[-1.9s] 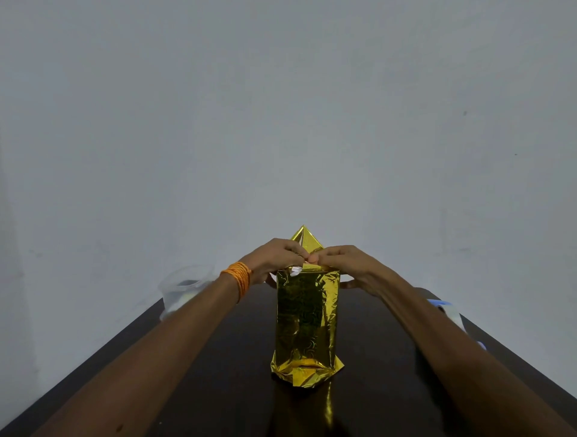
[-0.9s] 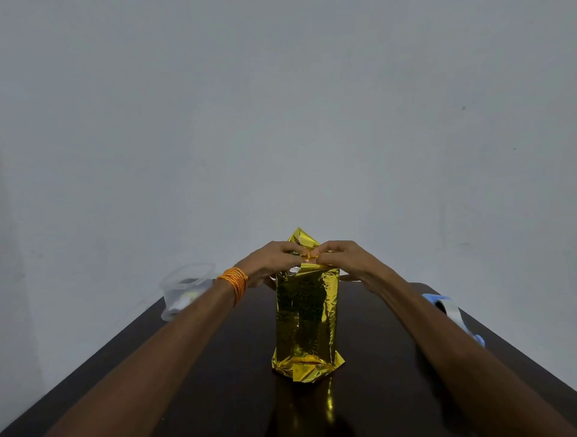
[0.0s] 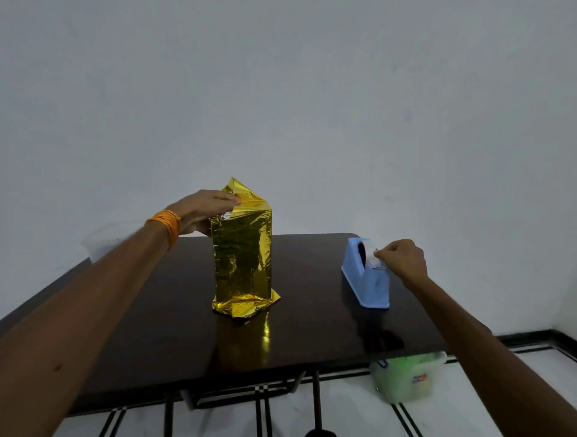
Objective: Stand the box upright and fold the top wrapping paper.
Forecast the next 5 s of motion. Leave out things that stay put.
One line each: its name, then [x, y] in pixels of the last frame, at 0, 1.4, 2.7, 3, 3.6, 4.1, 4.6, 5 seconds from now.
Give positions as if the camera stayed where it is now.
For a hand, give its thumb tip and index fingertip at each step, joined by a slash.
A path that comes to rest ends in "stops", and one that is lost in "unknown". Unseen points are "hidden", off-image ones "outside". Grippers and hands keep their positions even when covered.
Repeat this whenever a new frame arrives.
piece of clear tape: hidden hidden hidden [397, 263] [257, 174] [234, 186] [237, 191] [251, 194]
right hand: [377, 256]/[387, 269] [381, 271]/[380, 272] [378, 285]/[387, 295] [398, 261]/[397, 266] [254, 188]/[253, 160] [239, 202]/[227, 175] [243, 208]/[229, 180] [250, 202]/[252, 181]

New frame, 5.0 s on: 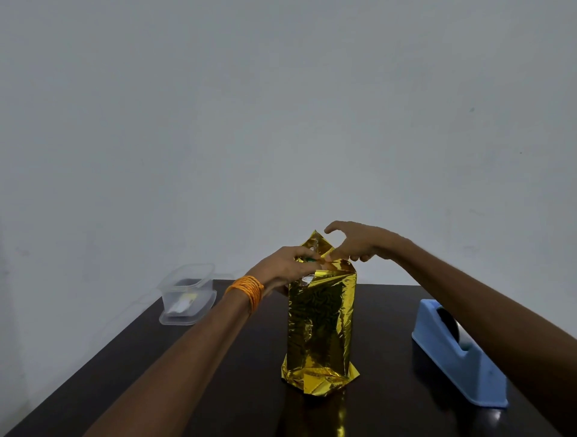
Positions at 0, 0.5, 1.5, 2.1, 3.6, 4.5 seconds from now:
left hand: [325, 264]/[323, 256] [326, 264]/[325, 258] [287, 202]/[298, 184] [302, 208]/[309, 215] [481, 362]/[464, 349] [493, 375]/[470, 365]
right hand: [325, 256]/[325, 233] [322, 260]/[326, 241] [333, 248]/[337, 241] [344, 247]/[338, 235] [484, 339]/[497, 351] [489, 346]/[505, 361]

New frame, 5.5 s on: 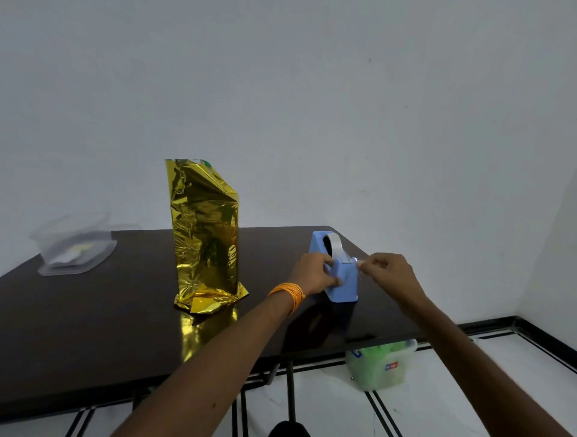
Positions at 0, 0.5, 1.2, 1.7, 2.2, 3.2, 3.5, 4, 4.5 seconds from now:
piece of clear tape: [358, 263] [256, 170] [218, 163] [215, 163] [209, 152] [212, 147] [205, 141] [227, 160] [213, 139]
left hand: [342, 281]/[332, 265] [218, 160]/[230, 152] [188, 159]/[188, 163] [170, 192]/[177, 191] [180, 183]/[179, 175] [194, 187]/[199, 197] [188, 191]/[198, 197] [184, 195]/[196, 200] [196, 191]/[208, 194]
right hand: [359, 263]/[360, 272] [259, 179]/[256, 166] [225, 168]/[216, 161] [223, 168]/[214, 161] [209, 170]/[207, 150] [194, 175]/[211, 145] [189, 168]/[204, 138] [223, 189]/[227, 157] [201, 188]/[214, 137]

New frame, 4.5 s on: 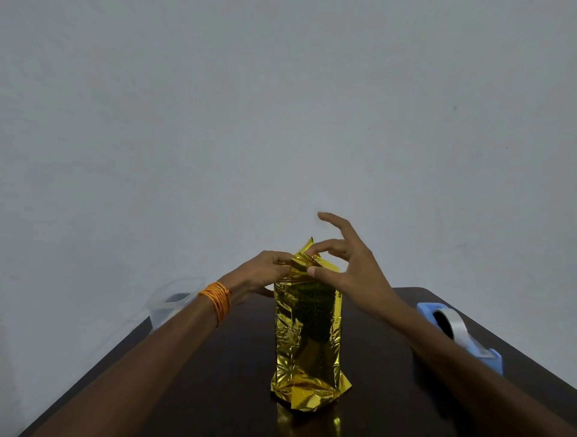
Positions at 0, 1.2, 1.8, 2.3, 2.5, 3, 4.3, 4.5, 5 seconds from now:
piece of clear tape: [319, 218] [323, 249] [307, 249] [310, 253] [324, 258] hidden hidden hidden hidden
left hand: [296, 267]/[308, 270] [310, 275]/[314, 264] [309, 274]/[313, 262] [303, 276]/[314, 263] [305, 276]/[312, 263] [301, 276]/[313, 262] [438, 277]/[441, 273] [462, 345]/[454, 330] [488, 382]/[458, 366]
right hand: [307, 269]/[320, 215] [326, 252]/[320, 243] [310, 268]/[299, 238] [313, 270]/[301, 239] [319, 266]/[325, 243] [317, 267]/[330, 256] [480, 324]/[492, 341] [475, 343]/[491, 354] [466, 332]/[481, 343]

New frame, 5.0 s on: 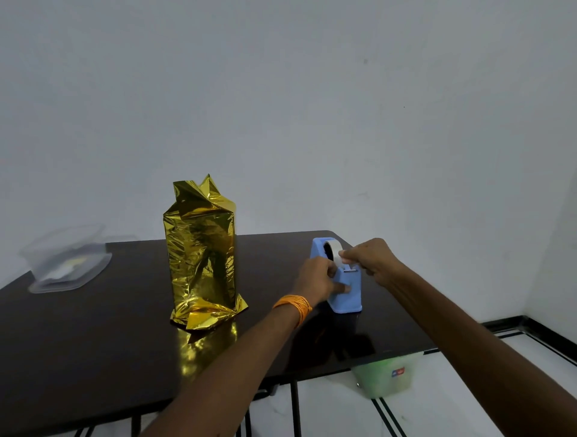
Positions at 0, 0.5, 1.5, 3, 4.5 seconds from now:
box wrapped in gold foil paper: [203, 258] [203, 258] [203, 258] [187, 259] [192, 257]
piece of clear tape: hidden [353, 275] [271, 190] [213, 134] [221, 168]
left hand: [350, 289]/[332, 282] [350, 288]/[335, 283] [235, 156]/[242, 145] [186, 183]/[186, 184] [200, 155]/[195, 142]
right hand: [340, 255]/[349, 262] [352, 276]/[358, 286] [268, 208]/[271, 186] [194, 168]/[213, 133] [207, 192]/[221, 165]

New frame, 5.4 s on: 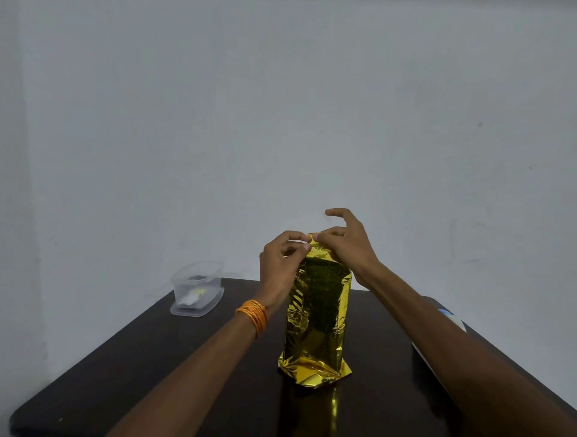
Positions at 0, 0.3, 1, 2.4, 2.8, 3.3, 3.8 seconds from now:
piece of clear tape: [326, 216] [328, 213] [314, 212] [344, 238] [346, 244] [354, 243] [323, 239]
left hand: [307, 245]/[308, 240] [311, 244]/[310, 238] [309, 244]/[308, 238] [307, 253]/[304, 263] [315, 258]/[311, 258] [318, 258]/[310, 258] [320, 258]/[311, 258]
right hand: [313, 234]/[325, 213] [315, 230]/[326, 210] [315, 237]/[311, 211] [323, 254]/[341, 235] [326, 264]/[343, 242] [351, 241]/[357, 243] [332, 249]/[320, 235]

